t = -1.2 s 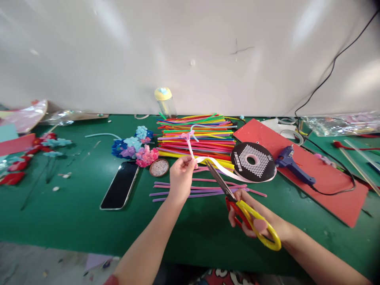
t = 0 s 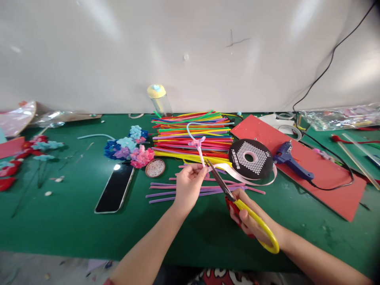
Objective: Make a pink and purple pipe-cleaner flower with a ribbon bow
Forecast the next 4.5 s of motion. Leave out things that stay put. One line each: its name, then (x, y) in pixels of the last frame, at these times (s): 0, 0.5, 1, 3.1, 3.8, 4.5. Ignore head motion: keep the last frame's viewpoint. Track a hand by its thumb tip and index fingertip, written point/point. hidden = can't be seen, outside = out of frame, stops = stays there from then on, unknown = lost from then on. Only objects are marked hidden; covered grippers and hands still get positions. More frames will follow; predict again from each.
pink and purple pipe-cleaner flower: (199, 149) (201, 149) (199, 149) (201, 156) (206, 159) (212, 159)
red and yellow handled scissors: (232, 199) (234, 200) (242, 191) (232, 188) stops
blue hot glue gun: (290, 161) (290, 161) (290, 161) (280, 198) (261, 215) (260, 215)
left hand: (208, 168)/(206, 168) (208, 168)/(207, 168) (207, 168)/(205, 167) (216, 179)/(208, 182) (215, 185)/(209, 185) (218, 184)/(212, 182)
right hand: (242, 211)/(236, 211) (239, 208)/(238, 212) (238, 197)/(243, 199) (299, 220)/(268, 194) (270, 222)/(249, 207) (271, 219)/(250, 208)

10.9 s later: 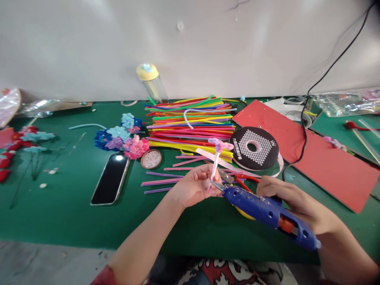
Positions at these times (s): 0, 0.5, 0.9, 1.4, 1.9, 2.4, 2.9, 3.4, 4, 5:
pink and purple pipe-cleaner flower: (217, 153) (217, 152) (201, 139) (201, 139) (209, 143) (226, 155) (214, 155) (214, 169) (210, 173) (207, 179)
blue hot glue gun: (270, 214) (298, 179) (321, 151) (299, 147) (290, 156) stops
left hand: (217, 185)/(212, 182) (218, 182)/(217, 174) (207, 159)/(194, 158) (198, 159)/(188, 157) (206, 162)/(196, 160) (224, 175)/(211, 170) (225, 175)/(222, 176) (231, 185)/(228, 187) (230, 185)/(229, 183) (231, 184)/(231, 185)

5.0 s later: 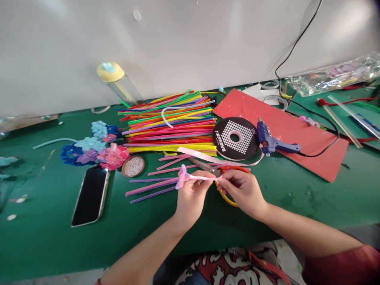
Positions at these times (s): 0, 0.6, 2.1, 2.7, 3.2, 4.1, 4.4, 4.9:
pink and purple pipe-cleaner flower: (189, 177) (188, 175) (163, 159) (165, 157) (164, 156) stops
red and yellow handled scissors: (218, 173) (218, 173) (238, 169) (239, 168) (238, 168) (235, 168) stops
left hand: (213, 178)/(214, 179) (216, 179)/(213, 181) (190, 164)/(189, 162) (192, 163)/(190, 163) (191, 164)/(187, 160) stops
right hand: (218, 178)/(219, 185) (216, 182)/(218, 187) (256, 171)/(247, 164) (256, 170)/(247, 163) (254, 170)/(245, 164) (249, 174)/(238, 165) (247, 175)/(235, 168) (248, 170)/(236, 163)

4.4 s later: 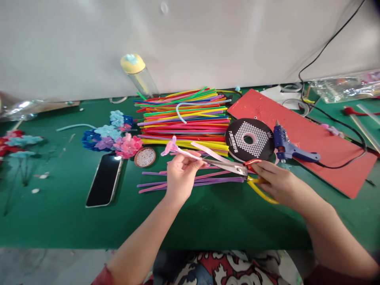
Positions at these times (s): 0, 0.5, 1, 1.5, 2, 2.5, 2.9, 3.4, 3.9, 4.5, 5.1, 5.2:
pink and purple pipe-cleaner flower: (178, 150) (177, 150) (180, 151) (185, 152) (179, 145) (202, 150) (221, 158) (212, 153) (216, 151) (250, 174) (255, 171) (255, 171)
red and yellow handled scissors: (245, 171) (246, 169) (244, 173) (245, 175) (242, 192) (234, 193) stops
left hand: (205, 159)/(199, 156) (206, 160)/(199, 156) (207, 163)/(203, 159) (209, 163)/(205, 161) (203, 155)/(199, 154) (217, 169)/(221, 156) (230, 182)/(234, 162) (220, 171)/(222, 160) (224, 173)/(225, 162) (233, 193)/(239, 194) (236, 184)/(242, 189) (238, 186)/(241, 190)
right hand: (259, 179)/(247, 171) (262, 175)/(250, 166) (259, 180)/(244, 171) (258, 180)/(243, 174) (263, 186)/(244, 181) (249, 186)/(237, 177) (239, 192)/(227, 175) (267, 167)/(261, 169) (322, 160)/(292, 154) (241, 181)/(237, 184) (247, 174)/(244, 181) (248, 173)/(247, 180)

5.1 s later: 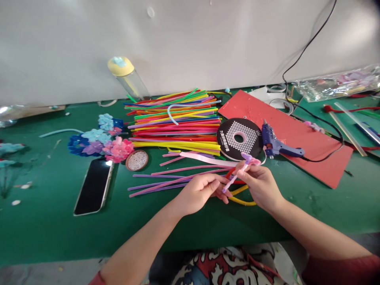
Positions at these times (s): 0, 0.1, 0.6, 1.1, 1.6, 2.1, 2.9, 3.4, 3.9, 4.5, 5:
pink and purple pipe-cleaner flower: (244, 167) (244, 167) (250, 168) (246, 191) (225, 188) (226, 188) (225, 183) (227, 185) (228, 185) (231, 186) (228, 191)
left hand: (226, 181)/(233, 185) (228, 183)/(232, 187) (227, 187)/(227, 186) (226, 194)/(229, 188) (231, 191)/(228, 186) (225, 187)/(223, 194) (225, 185)/(224, 181) (227, 186)/(214, 175) (227, 184)/(222, 183) (227, 189)/(231, 191) (216, 182)/(224, 186)
right hand: (236, 171)/(235, 177) (238, 170)/(237, 177) (238, 172)/(240, 179) (234, 187)/(233, 185) (232, 193)/(223, 181) (230, 189)/(232, 189) (231, 183)/(232, 190) (229, 183)/(228, 188) (225, 189)/(230, 188) (231, 186)/(232, 191) (237, 182)/(237, 169)

